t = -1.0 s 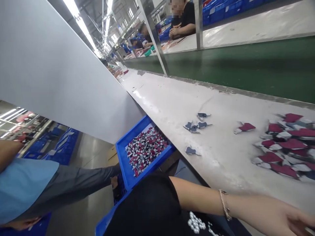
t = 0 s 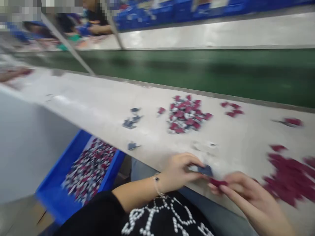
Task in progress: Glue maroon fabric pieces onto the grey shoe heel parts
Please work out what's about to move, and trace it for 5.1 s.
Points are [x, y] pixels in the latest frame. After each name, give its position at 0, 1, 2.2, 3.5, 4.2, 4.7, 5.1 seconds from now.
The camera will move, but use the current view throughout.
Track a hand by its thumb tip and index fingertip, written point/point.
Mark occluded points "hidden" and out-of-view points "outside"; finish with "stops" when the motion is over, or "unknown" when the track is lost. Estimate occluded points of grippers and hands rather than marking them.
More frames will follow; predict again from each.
grey shoe heel part: [203, 171] [206, 166] [205, 169] [198, 169] [203, 171] hidden hidden
maroon fabric piece: [218, 184] [207, 169] [207, 174] [197, 174] hidden hidden hidden
left hand: [216, 178]/[209, 170] [208, 175]/[208, 166] [208, 179]/[211, 170] [206, 181]/[203, 176] [205, 182]/[200, 179] [183, 116]/[178, 108] [141, 147]/[142, 143]
right hand: [222, 185]/[222, 189] [211, 168]/[214, 174] [211, 163]/[208, 172] [209, 176]/[200, 171] [205, 171]/[204, 181] [225, 165]/[225, 161] [202, 150]/[203, 144]

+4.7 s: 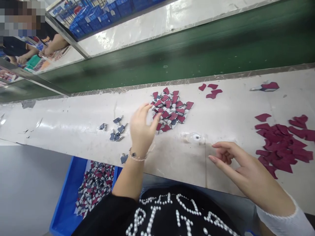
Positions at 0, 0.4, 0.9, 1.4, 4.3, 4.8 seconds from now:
clear glue bottle: [195, 138] [192, 140] [237, 165] [237, 173] hidden hidden
grey shoe heel part: [124, 159] [129, 157] [181, 153] [190, 164] [188, 166] [183, 162]
left hand: [159, 116]/[152, 109] [131, 158]/[132, 153] [180, 158]/[183, 146] [190, 173]/[188, 159] [186, 176]/[187, 157] [183, 173]/[181, 155]
right hand: [210, 156]/[211, 148] [187, 144]/[189, 135] [227, 167]/[229, 155] [221, 175]/[230, 171] unknown

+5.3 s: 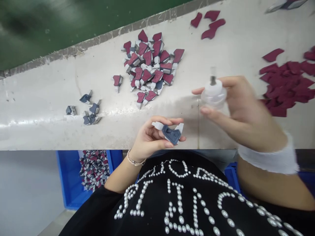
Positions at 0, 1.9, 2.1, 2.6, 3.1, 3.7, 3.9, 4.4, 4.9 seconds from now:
clear glue bottle: [213, 97] [191, 108] stops
grey shoe heel part: [170, 133] hidden [176, 135] [177, 128] [175, 125] [176, 135] [177, 137] [177, 135] [181, 134]
maroon fabric piece: hidden [214, 144] [206, 139] [180, 133] [179, 126] [180, 137] [181, 140] [179, 138] [182, 137]
right hand: [198, 109]/[200, 91] [210, 151]/[205, 149] [202, 144]/[190, 136] [184, 131]/[185, 132] [180, 123]/[187, 126] [180, 129]/[181, 135] [181, 131]/[186, 140] [180, 129]/[184, 137] [186, 140]/[180, 134]

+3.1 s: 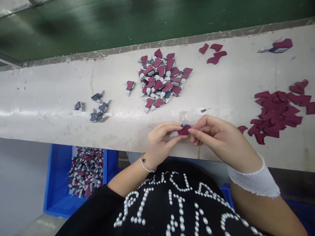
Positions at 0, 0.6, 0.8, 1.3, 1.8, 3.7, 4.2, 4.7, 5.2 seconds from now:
clear glue bottle: [200, 113] [200, 113] [200, 113] [200, 113] [200, 113] [201, 119] [219, 118] [254, 121] [268, 143]
grey shoe heel part: [182, 130] [182, 139] [183, 141] [183, 139] [187, 139] hidden [129, 102] stops
maroon fabric piece: [185, 132] [185, 142] [186, 145] [185, 142] [187, 142] hidden hidden hidden hidden
grey shoe heel part: [97, 96] [97, 96] [97, 96] [97, 96] [97, 96] [97, 96] [97, 96] [94, 94] [181, 131]
left hand: [187, 136]/[183, 129] [188, 147]/[186, 140] [186, 149]/[187, 142] [188, 148]/[187, 140] [189, 150]/[185, 138] unknown
right hand: [187, 128]/[192, 133] [187, 134]/[186, 141] [187, 136]/[190, 146] [187, 134]/[189, 143] [192, 144]/[185, 139] [184, 120]/[188, 117] [209, 121]/[205, 111] [248, 112]/[229, 115] [228, 150]/[231, 130]

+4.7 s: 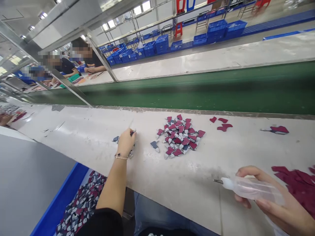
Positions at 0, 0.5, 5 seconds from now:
clear glue bottle: [253, 190] [269, 213] hidden
grey shoe heel part: [132, 133] [199, 185] [203, 204]
left hand: [139, 133]/[136, 134] [204, 194]/[201, 182] [208, 233]/[207, 194]
right hand: [251, 181]/[240, 181] [244, 218]/[243, 196] unknown

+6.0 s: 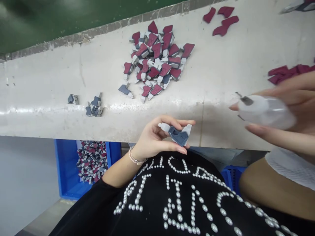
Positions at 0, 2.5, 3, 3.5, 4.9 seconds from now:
clear glue bottle: [266, 113] hidden hidden [246, 101] [185, 86]
grey shoe heel part: [177, 134] [181, 125] [179, 122] [175, 124] [181, 118]
left hand: [187, 154]/[179, 132] [187, 140]/[188, 119] [183, 135]/[183, 113] [178, 138]/[177, 118] [189, 127]/[179, 115]

